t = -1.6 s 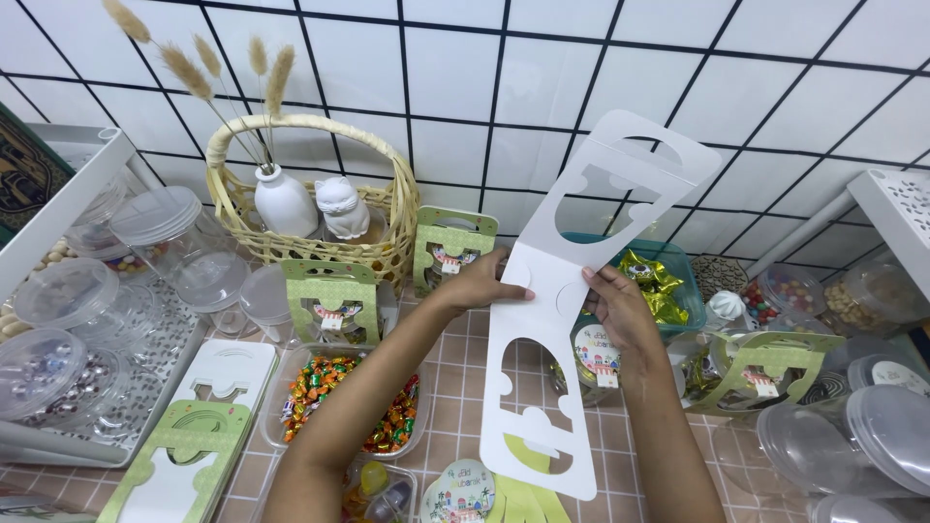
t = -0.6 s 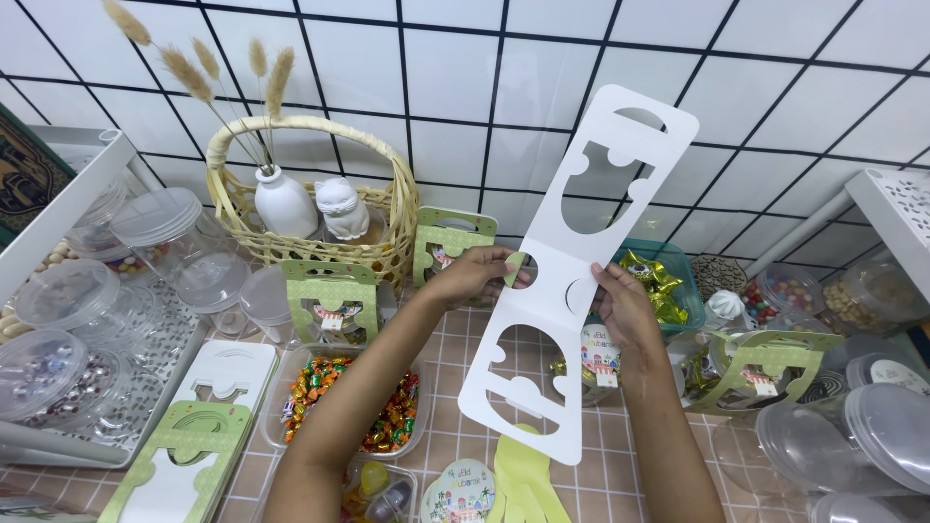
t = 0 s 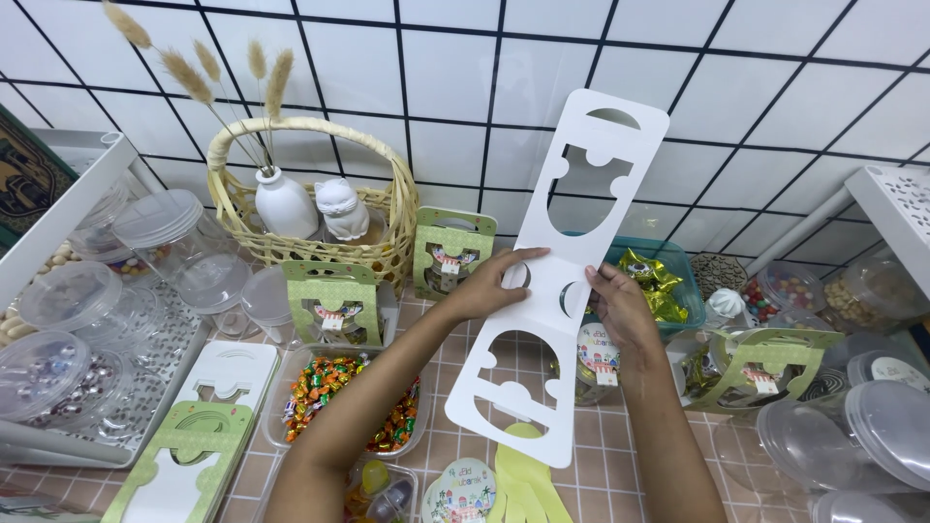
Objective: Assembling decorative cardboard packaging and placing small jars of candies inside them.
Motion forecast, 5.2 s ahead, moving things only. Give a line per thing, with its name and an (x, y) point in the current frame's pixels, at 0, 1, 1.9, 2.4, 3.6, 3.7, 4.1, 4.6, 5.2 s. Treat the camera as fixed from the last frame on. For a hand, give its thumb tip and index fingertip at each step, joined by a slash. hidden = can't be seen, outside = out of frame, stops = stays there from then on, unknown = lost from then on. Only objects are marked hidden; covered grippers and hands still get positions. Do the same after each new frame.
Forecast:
green and white cardboard jar carrier: (549, 288) (550, 283) (544, 278) (529, 295) (536, 316) (536, 316) (529, 324) (510, 328) (508, 347)
left hand: (525, 293)/(547, 249) (528, 279)/(535, 239) (505, 273)/(519, 233) (497, 298)/(503, 265) (510, 283)/(505, 251) (510, 284)/(520, 248) (515, 281)/(522, 261) (486, 308)/(481, 289) (487, 329)/(496, 315)
right hand: (589, 270)/(580, 261) (572, 289)/(589, 249) (575, 285)/(589, 245) (552, 305)/(576, 264) (579, 286)/(562, 266) (582, 286)/(565, 269) (580, 289)/(564, 274) (566, 291)/(565, 282) (555, 306)/(561, 308)

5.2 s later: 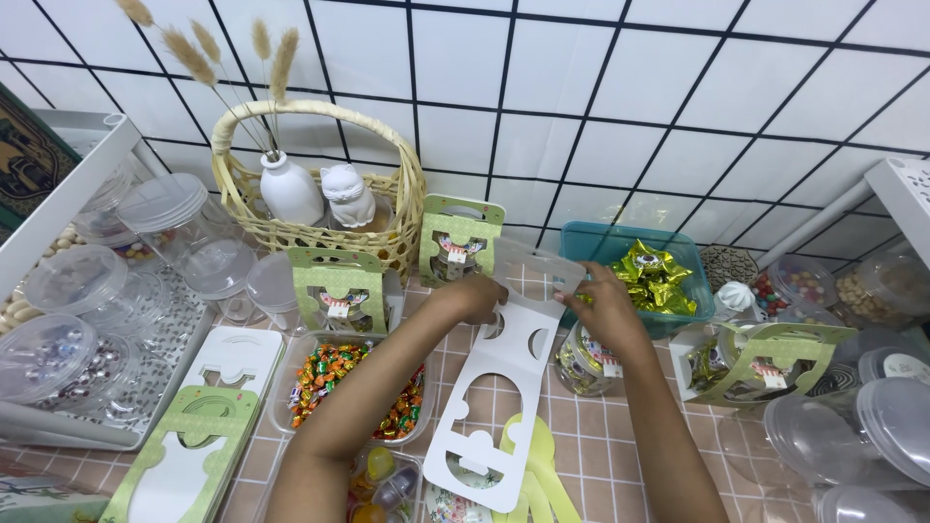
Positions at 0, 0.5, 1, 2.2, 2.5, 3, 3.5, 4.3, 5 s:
left hand: (491, 319)/(501, 305) (499, 336)/(511, 297) (494, 333)/(507, 303) (486, 319)/(495, 294) (488, 320)/(493, 308) (484, 320)/(499, 299) (483, 324)/(500, 304) (493, 328)/(496, 311) (486, 337)/(496, 313)
right hand: (562, 297)/(567, 299) (572, 271)/(577, 272) (570, 285)/(573, 288) (609, 315)/(609, 293) (551, 354)/(539, 344) (534, 372)/(537, 374) (535, 368)/(535, 370) (602, 386)/(590, 313) (618, 394)/(590, 320)

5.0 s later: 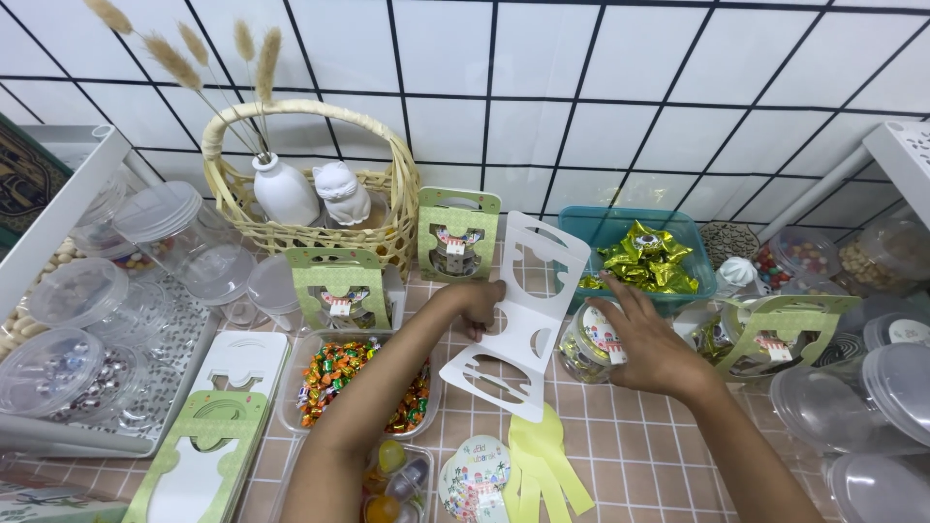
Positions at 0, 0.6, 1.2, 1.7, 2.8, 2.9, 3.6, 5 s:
green and white cardboard jar carrier: (520, 323) (522, 322) (512, 338) (514, 339) (537, 306) (538, 307) (533, 305) (531, 294)
small candy jar with illustrated lid: (591, 341) (594, 349) (537, 316) stops
left hand: (487, 326)/(497, 302) (485, 324)/(497, 300) (489, 329)/(501, 294) (487, 330)/(502, 302) (513, 256)/(505, 251) (507, 260)/(500, 253) (519, 245)/(524, 235) (531, 304)/(537, 279)
right hand: (621, 375)/(589, 304) (610, 379)/(588, 300) (536, 351)/(561, 279) (520, 348)/(532, 285) (565, 342)/(566, 342) (572, 338)/(573, 336) (565, 321)/(582, 281) (547, 301)/(549, 280)

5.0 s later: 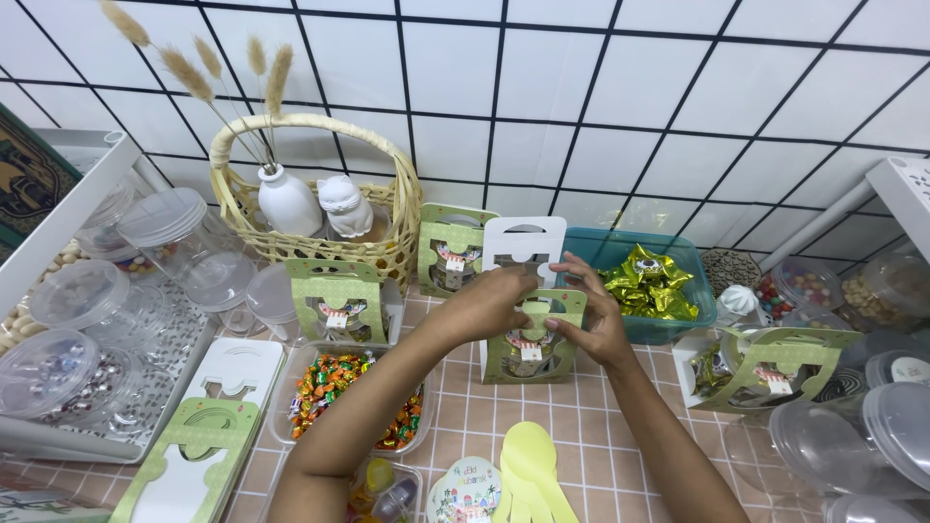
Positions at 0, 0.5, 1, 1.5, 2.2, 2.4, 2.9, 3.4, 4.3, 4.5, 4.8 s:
left hand: (526, 322)/(534, 297) (525, 321)/(524, 315) (526, 320)/(524, 321) (498, 231)/(500, 216) (506, 236)/(508, 228) (508, 237)/(509, 229) (503, 229)/(510, 227) (504, 237)/(509, 229) (501, 239)/(517, 225) stops

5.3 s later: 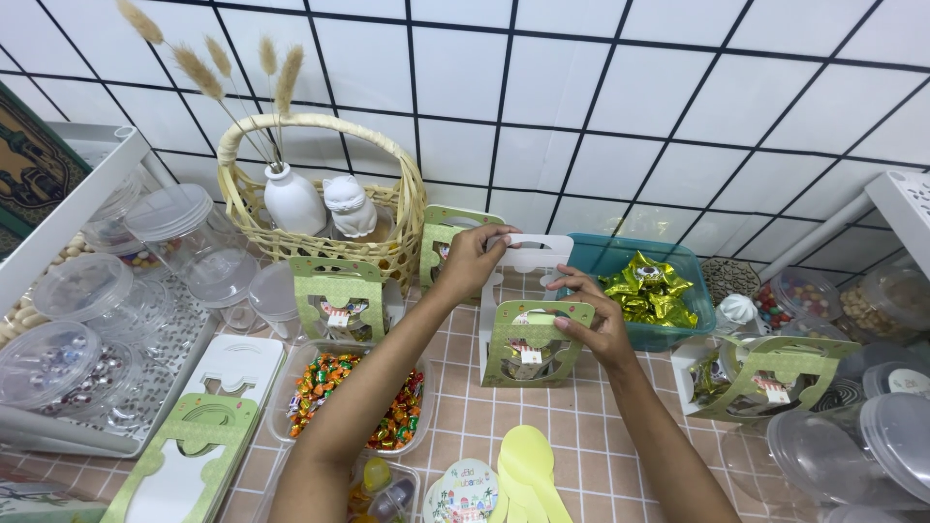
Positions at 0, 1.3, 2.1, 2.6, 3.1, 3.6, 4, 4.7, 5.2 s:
left hand: (508, 241)/(521, 232) (506, 246)/(525, 237) (509, 248)/(522, 228) (516, 251)/(521, 244) (505, 256)/(521, 246) (508, 262)/(527, 249) (512, 255)/(527, 247) (512, 239)/(510, 229) (527, 271)/(525, 266)
right hand: (554, 320)/(549, 312) (554, 322)/(550, 313) (554, 322)/(558, 288) (605, 298)/(566, 270) (598, 297)/(566, 271) (597, 298)/(566, 272) (598, 298)/(567, 274) (588, 299)/(569, 272) (578, 301)/(572, 275)

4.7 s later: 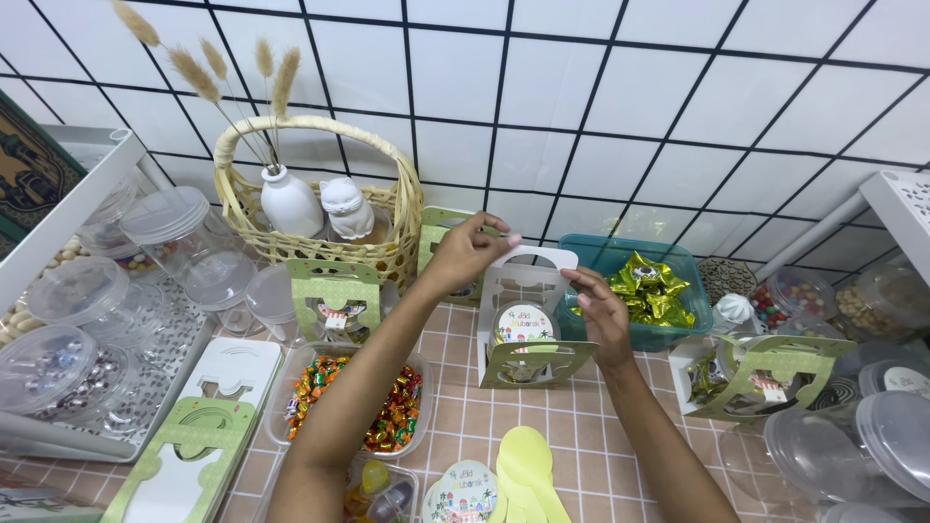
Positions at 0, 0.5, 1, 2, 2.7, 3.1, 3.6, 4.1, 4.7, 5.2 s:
green and white cardboard jar carrier: (529, 324) (529, 327) (530, 330) (531, 333) (532, 333) (531, 335) (532, 343) stops
left hand: (508, 241)/(506, 231) (523, 273)/(521, 268) (520, 297)/(510, 294) (518, 294)/(527, 284) (521, 285)/(526, 281) (520, 289)/(527, 284) (524, 306)/(534, 298) (523, 312)/(537, 304) (522, 334)/(527, 309) (524, 330)/(533, 307)
right hand: (584, 300)/(566, 274) (575, 302)/(568, 276) (570, 296)/(574, 283) (546, 292)/(545, 281) (618, 334)/(593, 308) (599, 385)/(577, 345) (555, 344)/(552, 336) (553, 330)/(554, 320) (553, 325)/(553, 315) (551, 322)/(553, 314)

